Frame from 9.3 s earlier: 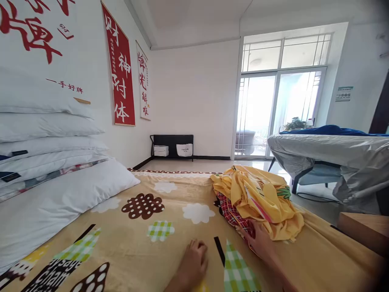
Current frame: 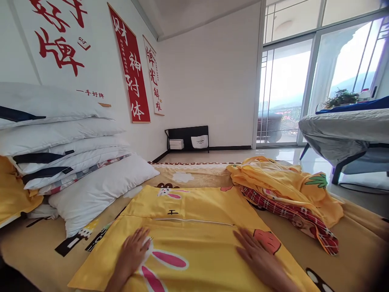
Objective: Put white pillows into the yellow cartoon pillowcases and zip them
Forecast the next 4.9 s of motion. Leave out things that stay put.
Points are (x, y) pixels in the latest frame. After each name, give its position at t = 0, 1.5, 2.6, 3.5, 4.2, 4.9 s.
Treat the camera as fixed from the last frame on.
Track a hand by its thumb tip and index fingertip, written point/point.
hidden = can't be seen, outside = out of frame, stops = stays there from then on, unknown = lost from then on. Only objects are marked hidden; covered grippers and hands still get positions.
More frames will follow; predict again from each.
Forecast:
left hand: (149, 243)/(150, 230) (175, 267)/(184, 263) (118, 266)/(123, 248) (187, 205)/(183, 199) (152, 195)/(154, 192) (166, 195)/(165, 190)
right hand: (236, 248)/(233, 232) outside/(177, 277) (244, 250)/(242, 238) (197, 212)/(197, 205) (194, 196)/(194, 191) (224, 196)/(225, 193)

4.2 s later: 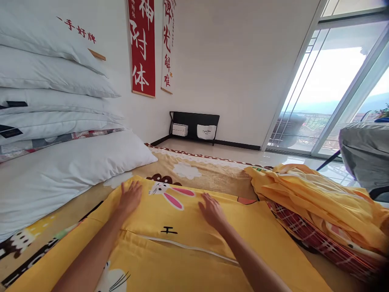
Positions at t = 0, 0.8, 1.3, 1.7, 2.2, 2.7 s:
left hand: (143, 190)/(146, 185) (162, 193)/(161, 185) (189, 216)/(196, 206) (163, 195)/(161, 187) (166, 196)/(167, 188) (148, 187)/(142, 181)
right hand: (202, 204)/(202, 195) (245, 212)/(243, 205) (191, 222)/(187, 210) (257, 228)/(256, 217) (178, 207)/(178, 197) (238, 209)/(238, 201)

